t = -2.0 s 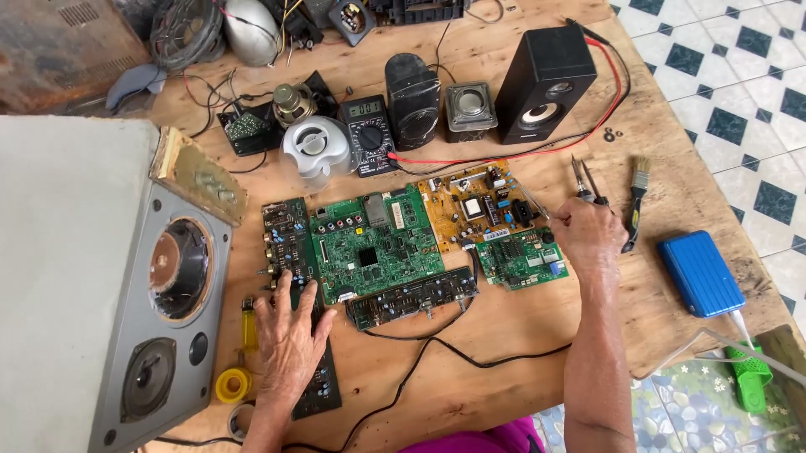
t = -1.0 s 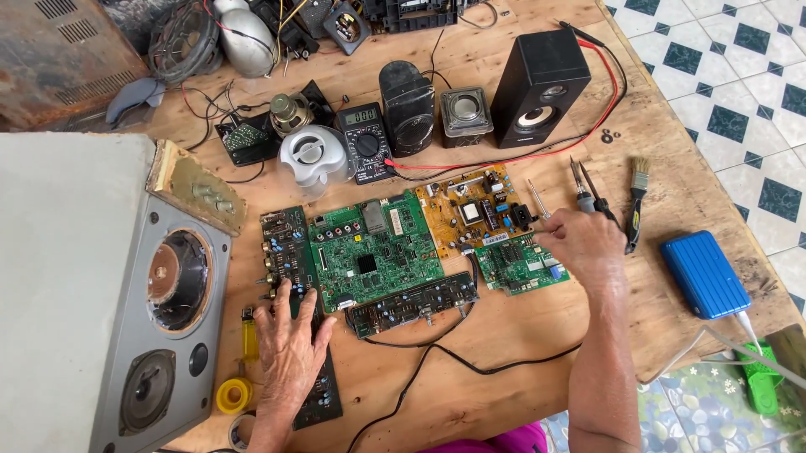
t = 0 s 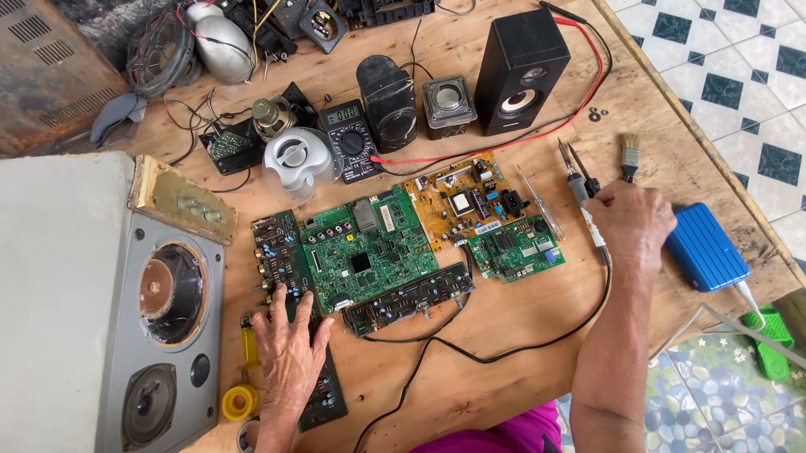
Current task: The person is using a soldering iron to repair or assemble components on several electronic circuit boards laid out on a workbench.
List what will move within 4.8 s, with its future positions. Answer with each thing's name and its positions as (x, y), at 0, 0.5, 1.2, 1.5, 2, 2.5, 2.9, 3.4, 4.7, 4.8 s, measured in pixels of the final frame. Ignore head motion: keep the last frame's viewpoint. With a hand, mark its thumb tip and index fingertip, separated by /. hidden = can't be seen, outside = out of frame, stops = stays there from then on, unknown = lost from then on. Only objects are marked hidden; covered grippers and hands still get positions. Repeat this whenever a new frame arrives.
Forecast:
grey and white corded soldering iron: (584, 205) (579, 203) (535, 209) (284, 286) (340, 337) (344, 320) (335, 230) (337, 205) (380, 209) (385, 208)
left hand: (329, 321)/(309, 297) (329, 322)/(310, 297) (329, 321)/(310, 297) (327, 325)/(309, 299) (366, 302)/(368, 277) (371, 288)/(358, 258) (369, 311)/(345, 283) (373, 324)/(342, 291) (368, 324)/(327, 288) (368, 325)/(327, 288)
right hand: (589, 204)/(595, 202) (584, 200)/(594, 200) (579, 201)/(592, 190) (537, 200)/(547, 178) (397, 322)/(398, 315) (378, 289)/(373, 270) (425, 174)/(426, 161) (401, 172)/(393, 164) (428, 179)/(431, 182) (431, 177)/(433, 182)

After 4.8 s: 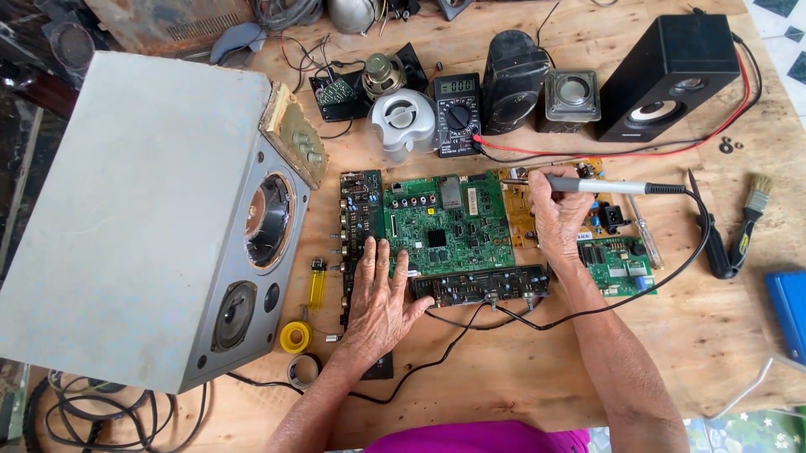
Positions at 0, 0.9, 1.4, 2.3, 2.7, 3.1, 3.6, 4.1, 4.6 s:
grey and white corded soldering iron: (586, 185) (565, 199) (558, 197) (550, 197) (545, 205) (546, 205) (551, 203) stops
left hand: (434, 300)/(403, 254) (436, 299)/(404, 255) (436, 299)/(404, 255) (435, 298)/(405, 250) (437, 300)/(405, 251) (443, 324)/(403, 251) stops
right hand: (535, 171)/(534, 176) (515, 181)/(519, 185) (508, 183)/(514, 184) (507, 185)/(512, 184) (503, 185)/(513, 194) (507, 181)/(518, 197) (510, 180)/(520, 196) (509, 177)/(522, 199) (511, 176)/(524, 201)

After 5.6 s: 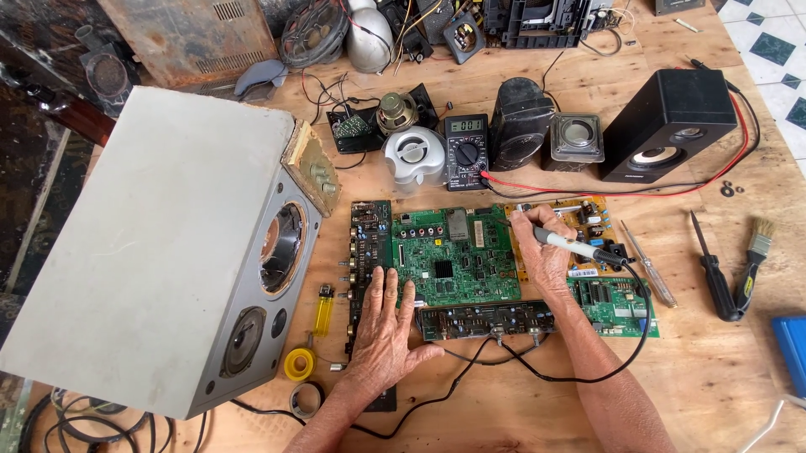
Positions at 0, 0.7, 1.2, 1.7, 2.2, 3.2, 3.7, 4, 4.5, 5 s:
right hand: (515, 213)/(523, 234) (513, 215)/(521, 233) (514, 215)/(519, 232) (512, 217)/(516, 229) (510, 218)/(515, 232) (505, 219)/(508, 229) (497, 225)/(501, 230) (494, 234)/(499, 230) (496, 228)/(499, 227) (503, 223)/(500, 228)

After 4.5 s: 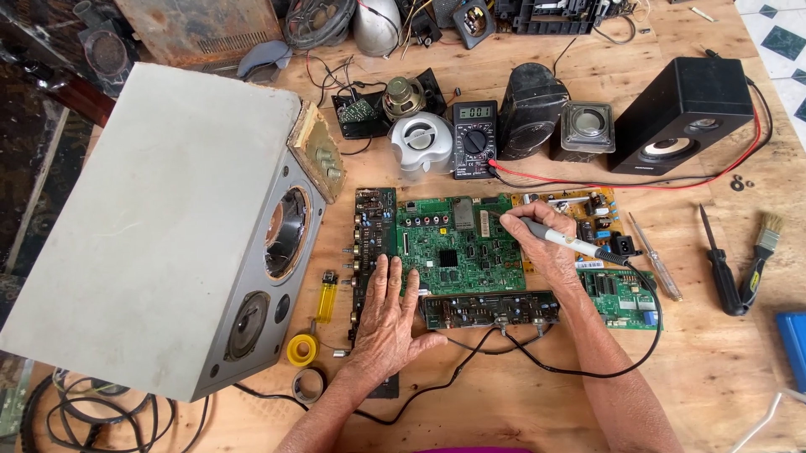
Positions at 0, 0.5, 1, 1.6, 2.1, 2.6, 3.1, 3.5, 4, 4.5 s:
grey and white corded soldering iron: (554, 237) (553, 236) (546, 235) (546, 235) (545, 236) (532, 248) (524, 258) (532, 248) (537, 237) (533, 201)
right hand: (504, 218)/(506, 217) (512, 212)/(508, 217) (506, 214)/(506, 213) (505, 214)/(505, 213) (500, 219)/(502, 215) (490, 232)/(497, 220) (484, 247)/(489, 228) (499, 231)/(491, 220) (500, 225)/(503, 213) (488, 204)/(486, 198)

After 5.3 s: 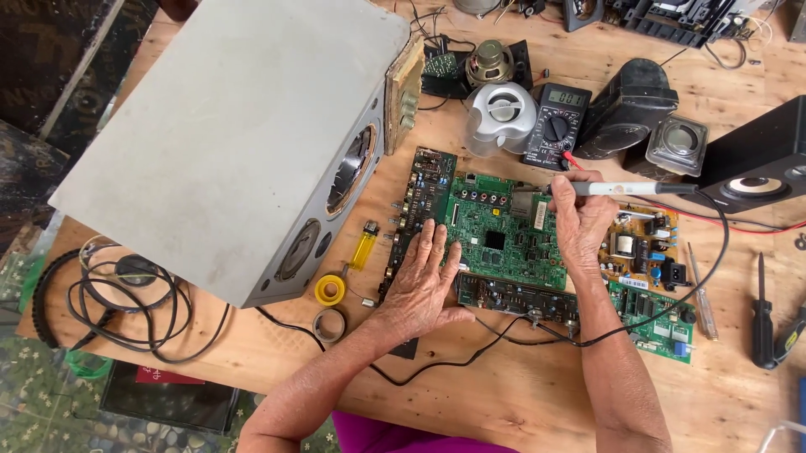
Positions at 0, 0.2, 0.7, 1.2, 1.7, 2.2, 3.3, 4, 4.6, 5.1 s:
grey and white corded soldering iron: (600, 189) (583, 184) (568, 181) (605, 172) (597, 171) (580, 182) (566, 196) (547, 218) (556, 214) (554, 217)
right hand: (560, 171)/(557, 178) (546, 166)/(550, 174) (532, 177)/(539, 178) (560, 161)/(553, 171) (553, 168)/(548, 179) (540, 177)/(542, 181) (521, 186)/(522, 189) (501, 199)/(513, 203) (514, 187)/(519, 200) (511, 192)/(518, 203)

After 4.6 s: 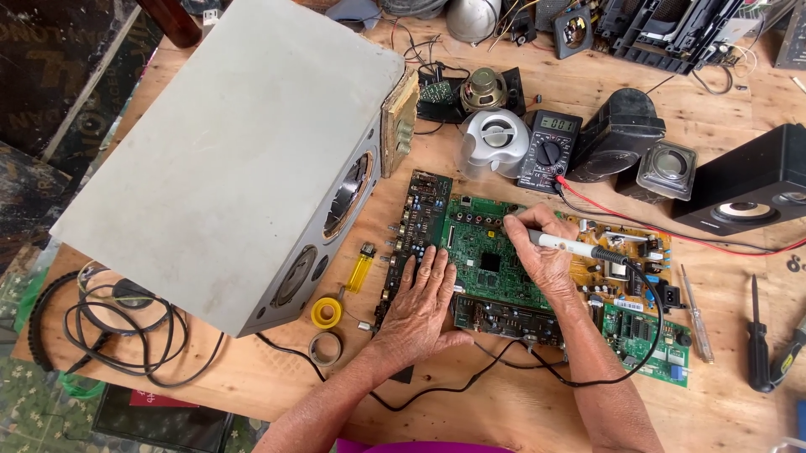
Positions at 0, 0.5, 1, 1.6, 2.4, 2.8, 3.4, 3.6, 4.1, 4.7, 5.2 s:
grey and white corded soldering iron: (550, 240) (549, 243) (550, 247) (530, 243) (520, 241) (517, 240) (511, 242) (509, 239) (511, 237) (509, 246) (612, 297)
right hand: (508, 213)/(513, 226) (506, 218)/(513, 228) (507, 218)/(514, 229) (490, 220)/(498, 227) (478, 217)/(488, 223) (476, 216)/(489, 226) (474, 217)/(489, 226) (473, 215)/(487, 225) (472, 214)/(485, 223) (472, 223)/(489, 229) (559, 288)/(567, 263)

